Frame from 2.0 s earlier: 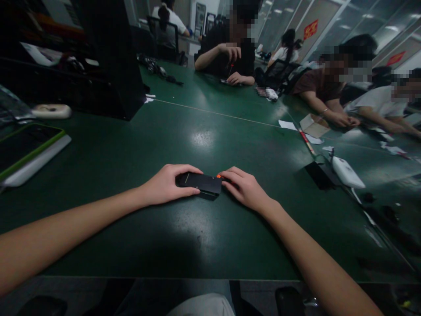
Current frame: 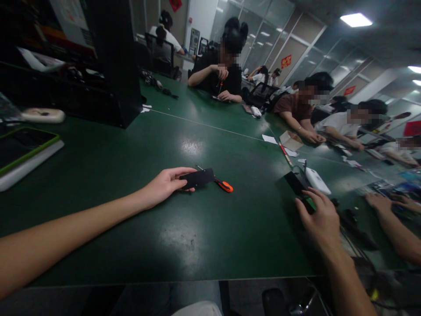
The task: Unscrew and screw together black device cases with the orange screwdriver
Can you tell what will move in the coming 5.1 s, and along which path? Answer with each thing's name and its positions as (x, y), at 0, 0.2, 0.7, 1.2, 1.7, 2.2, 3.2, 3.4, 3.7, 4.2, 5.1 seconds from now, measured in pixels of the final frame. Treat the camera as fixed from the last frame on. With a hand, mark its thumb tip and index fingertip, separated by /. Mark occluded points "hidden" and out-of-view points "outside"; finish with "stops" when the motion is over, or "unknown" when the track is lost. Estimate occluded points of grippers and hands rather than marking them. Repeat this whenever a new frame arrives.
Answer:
orange and black screwdriver: (218, 182) (218, 182) (218, 182) (218, 182) (218, 182) (218, 182) (218, 182) (218, 182) (218, 182) (213, 176) (225, 172)
black case cover: (196, 178) (199, 186) (246, 183) (327, 211) (328, 218) (317, 209) stops
black case base with green circuit board: (310, 204) (315, 215) stops
black case cover: (296, 181) (296, 181) (296, 181) (296, 181) (296, 181) (296, 181) (296, 181) (296, 179) (262, 180) (196, 197) (197, 194)
black case base with green circuit board: (293, 186) (293, 186) (293, 186) (293, 186) (293, 186) (293, 186) (293, 186) (293, 184) (260, 187) (196, 204) (198, 202)
left hand: (191, 183)/(199, 171) (192, 190)/(202, 179) (193, 192)/(201, 180) (194, 191)/(200, 187) (194, 191)/(200, 186) (194, 190)/(200, 187) (195, 192)/(200, 190) (196, 192)/(199, 190) (195, 189)/(199, 188) (195, 206)/(205, 192) (193, 204)/(205, 189)
right hand: (297, 200)/(300, 191) (233, 200)/(230, 182) (251, 193)/(246, 180) (315, 207)/(316, 203) (317, 211)/(315, 207) (309, 193)/(307, 198) (304, 184)/(309, 190) (295, 184)/(304, 187) (267, 188)/(277, 193) (212, 181)/(209, 177) (222, 171)/(222, 172)

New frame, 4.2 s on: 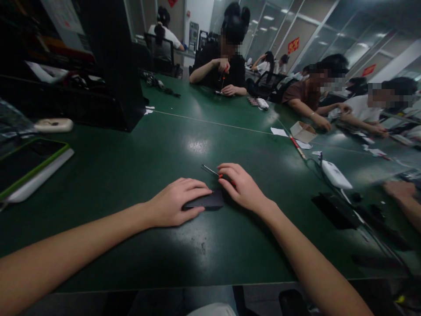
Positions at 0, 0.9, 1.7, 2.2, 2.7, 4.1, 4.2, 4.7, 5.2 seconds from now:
orange and black screwdriver: (220, 176) (232, 172) (224, 172) (221, 167) (223, 170) (222, 168) (224, 167) (223, 170) (221, 171)
right hand: (219, 182)/(216, 177) (230, 172)/(230, 173) (221, 162)/(215, 166) (214, 166)/(198, 155) (209, 158)/(214, 157) (229, 167)/(210, 161) (230, 166)/(208, 158) (229, 175)/(204, 161) (225, 171)/(203, 158)

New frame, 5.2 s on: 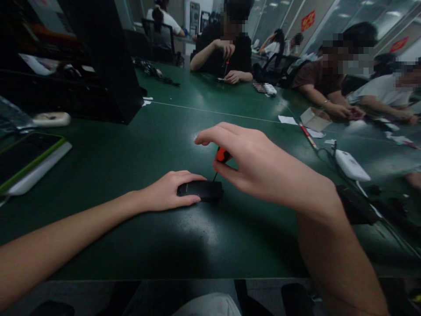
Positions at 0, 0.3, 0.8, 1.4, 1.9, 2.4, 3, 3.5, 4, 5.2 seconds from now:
orange and black screwdriver: (219, 162) (209, 166) (202, 170) (207, 169) (205, 170) (204, 171) (204, 172) (206, 175) (195, 175) (204, 179)
black case cover: (201, 188) (201, 188) (199, 189) (200, 189) (199, 188) (199, 189) (197, 190) (195, 189) (193, 190) (191, 192)
right hand: (221, 162)/(195, 147) (212, 164)/(188, 152) (204, 167)/(182, 161) (208, 164)/(187, 160) (206, 167)/(187, 164) (206, 167)/(187, 166) (198, 172)/(189, 172) (199, 177)/(185, 175) (198, 177)/(167, 165) (199, 179)/(186, 178)

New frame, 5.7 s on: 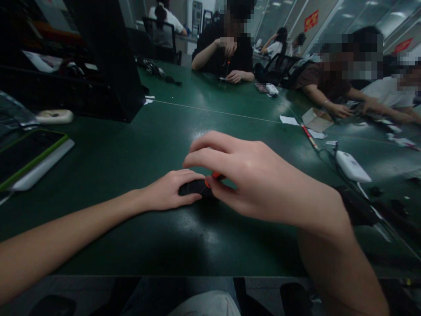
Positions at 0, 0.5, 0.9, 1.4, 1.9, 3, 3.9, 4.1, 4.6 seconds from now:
orange and black screwdriver: (211, 180) (212, 181) (212, 179) (212, 177) (211, 181) (217, 183) (251, 185) (252, 187) (246, 186)
right hand: (216, 177)/(186, 172) (217, 182)/(187, 175) (221, 180)/(193, 173) (216, 179)/(199, 173) (224, 181)/(192, 179) (216, 183)/(214, 185) (249, 186)/(247, 191) (253, 189)/(246, 196) (245, 188)/(239, 195)

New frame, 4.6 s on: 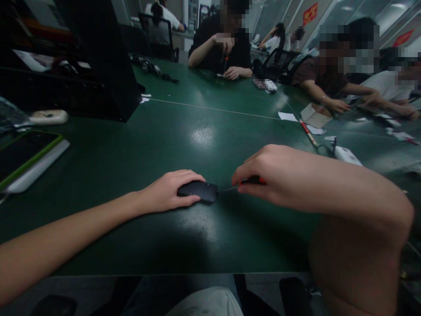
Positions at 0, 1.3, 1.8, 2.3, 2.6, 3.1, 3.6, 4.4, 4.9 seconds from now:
orange and black screwdriver: (244, 183) (260, 189) (233, 197) (223, 188) (223, 188) (223, 185) (219, 185) (216, 171) (207, 181)
black case cover: (198, 190) (198, 191) (200, 189) (197, 189) (198, 189) (199, 190) (199, 192) (187, 159) (183, 156)
black case base with green circuit board: (202, 200) (202, 201) (203, 199) (201, 200) (202, 200) (203, 200) (203, 202) (193, 192) (192, 194)
left hand: (198, 198)/(205, 183) (197, 197)/(202, 185) (198, 195)/(203, 182) (198, 195)/(203, 182) (198, 196)/(203, 182) (199, 196)/(205, 184) (199, 199)/(207, 184) (181, 153)/(193, 168) (179, 148)/(192, 158)
right hand: (243, 186)/(237, 192) (248, 191)/(241, 196) (219, 202)/(220, 205) (219, 190)/(216, 183) (221, 188)/(213, 180) (222, 185)/(213, 177) (218, 188)/(209, 181) (221, 177)/(218, 171) (188, 217)/(188, 183)

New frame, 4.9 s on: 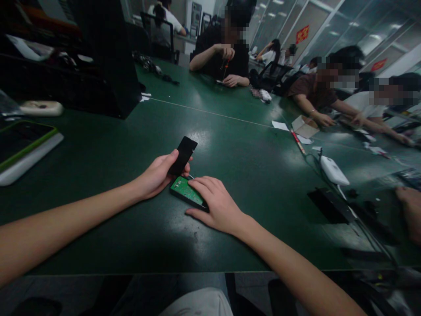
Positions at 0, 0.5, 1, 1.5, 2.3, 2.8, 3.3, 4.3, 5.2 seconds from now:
black case cover: (183, 156) (183, 157) (192, 163) (194, 164) (197, 176) (201, 184) (318, 162) (310, 169) (305, 169)
black case base with green circuit board: (189, 193) (208, 201) (347, 230) (330, 203) (309, 169) (305, 174) stops
left hand: (180, 148)/(191, 159) (182, 152)/(191, 161) (190, 165)/(194, 165) (193, 171)/(196, 161) (193, 186)/(204, 165) (194, 193)/(205, 171) (197, 191)/(207, 176) (198, 193)/(206, 186) (198, 194)/(207, 188)
right hand: (185, 216)/(186, 183) (211, 213)/(210, 192) (336, 234)/(349, 225) unknown

